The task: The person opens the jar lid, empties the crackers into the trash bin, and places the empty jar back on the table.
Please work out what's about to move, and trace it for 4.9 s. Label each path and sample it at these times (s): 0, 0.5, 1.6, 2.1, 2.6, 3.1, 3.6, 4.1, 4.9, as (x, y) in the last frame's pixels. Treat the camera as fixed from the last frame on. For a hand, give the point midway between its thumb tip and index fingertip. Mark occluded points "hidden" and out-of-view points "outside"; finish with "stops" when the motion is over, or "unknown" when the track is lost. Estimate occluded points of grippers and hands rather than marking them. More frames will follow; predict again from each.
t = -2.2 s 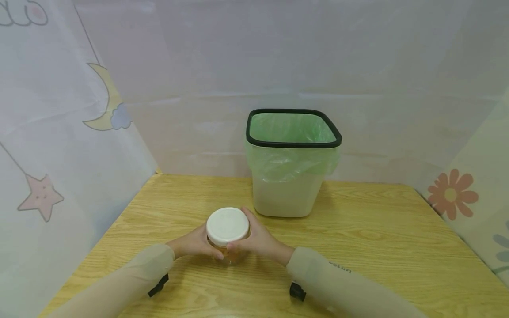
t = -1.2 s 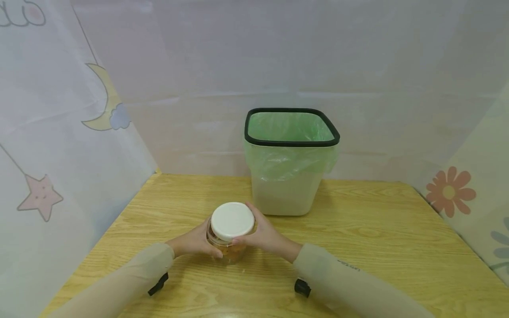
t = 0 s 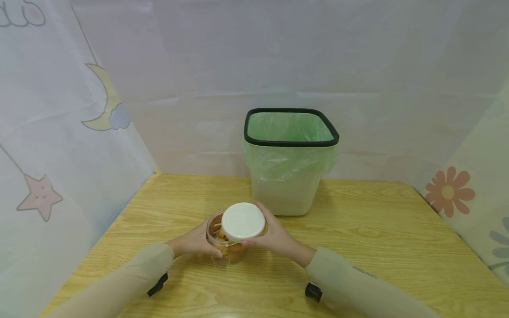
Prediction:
white round jar lid: (243, 221) (248, 221) (257, 218) (262, 220) (267, 220) (272, 223) (274, 225) hidden hidden
right hand: (254, 222) (259, 223) (268, 219) (274, 221) (280, 221) (282, 223) (286, 226) unknown

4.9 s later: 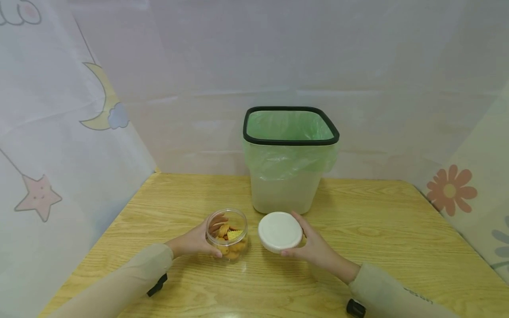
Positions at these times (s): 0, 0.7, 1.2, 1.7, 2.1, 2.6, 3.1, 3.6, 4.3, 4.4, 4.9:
white round jar lid: hidden (280, 236) (280, 240) (279, 243) (278, 248) (278, 251) (276, 254) stops

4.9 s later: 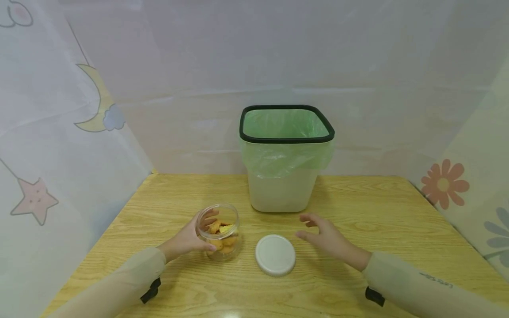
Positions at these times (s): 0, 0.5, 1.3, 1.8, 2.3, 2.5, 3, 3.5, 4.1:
clear jar of crackers: (219, 231) (218, 230) (216, 227) (215, 225) (215, 223) (215, 223) (215, 222) (213, 218) (212, 212)
left hand: (220, 226) (219, 224) (217, 220) (216, 219) (216, 216) unknown
right hand: (303, 226) (309, 221) (321, 203) (327, 191) (333, 178) (335, 174) (338, 169) (341, 160) (348, 140)

